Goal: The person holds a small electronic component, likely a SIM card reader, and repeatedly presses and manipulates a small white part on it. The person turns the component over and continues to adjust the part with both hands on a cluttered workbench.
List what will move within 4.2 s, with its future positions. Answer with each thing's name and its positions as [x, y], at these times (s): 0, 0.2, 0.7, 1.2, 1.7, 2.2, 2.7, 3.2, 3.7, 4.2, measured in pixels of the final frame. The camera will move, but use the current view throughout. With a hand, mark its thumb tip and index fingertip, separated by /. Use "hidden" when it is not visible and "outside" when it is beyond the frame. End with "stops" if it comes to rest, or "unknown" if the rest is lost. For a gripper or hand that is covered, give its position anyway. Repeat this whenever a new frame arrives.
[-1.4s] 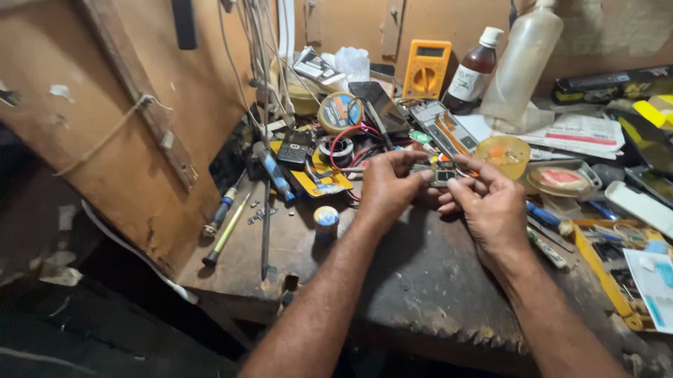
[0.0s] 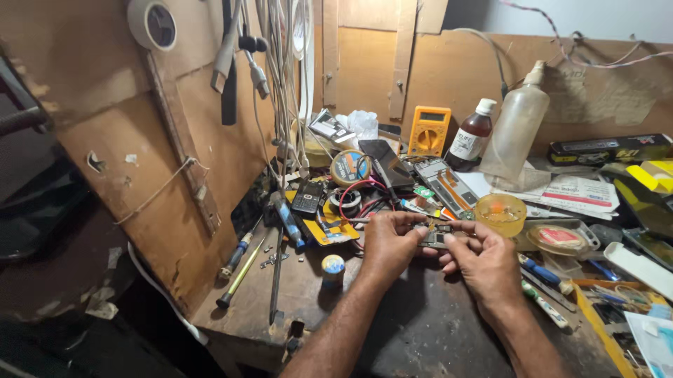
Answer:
small phone circuit board: [437, 236] [435, 243] [432, 251] [439, 249] [434, 250] [435, 251] [433, 247] stops
green and white cleaning brush: [543, 303] [543, 303] [510, 267] [463, 259] [470, 256] [471, 251] [484, 246] [492, 256] stops
left hand: [426, 229]/[428, 219] [421, 235]/[417, 225] [427, 257]/[421, 222] [438, 231]/[444, 229] [428, 249]/[421, 214] [428, 255]/[415, 216] [427, 251]/[419, 209] [418, 254]/[415, 247] outside outside
right hand: [448, 238]/[447, 225] [470, 233]/[462, 224] [510, 278]/[525, 275] [471, 255]/[465, 266] [472, 266]/[470, 242] [468, 268]/[460, 250] [488, 262]/[491, 246] [490, 251]/[508, 243] [490, 251]/[504, 244] [489, 252]/[503, 250]

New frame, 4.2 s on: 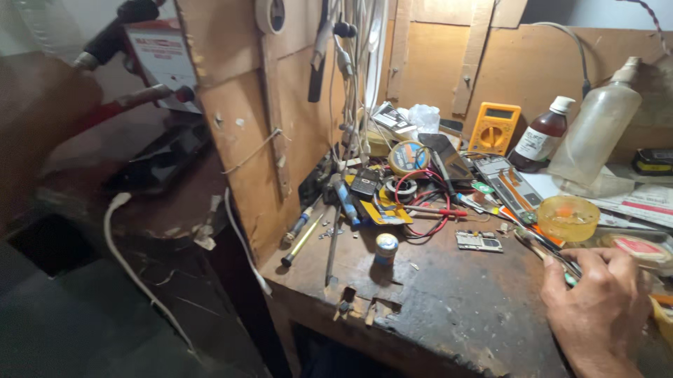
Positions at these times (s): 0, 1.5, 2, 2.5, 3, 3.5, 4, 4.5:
small phone circuit board: [478, 242] [478, 242] [478, 242] [478, 242] [478, 242] [478, 242] [475, 246] [495, 222]
green and white cleaning brush: [553, 264] [550, 257] [595, 276] stops
hot air gun with red hose: [108, 42] hidden [523, 200] [496, 228] [530, 215] [442, 173] [413, 208] [448, 217]
right hand: [552, 262]/[568, 262] [544, 258]/[562, 250] [588, 294]/[655, 283] [501, 250]/[522, 191] [528, 235]/[544, 182] [568, 232]/[594, 207] [486, 262]/[496, 223] [533, 247]/[548, 235]

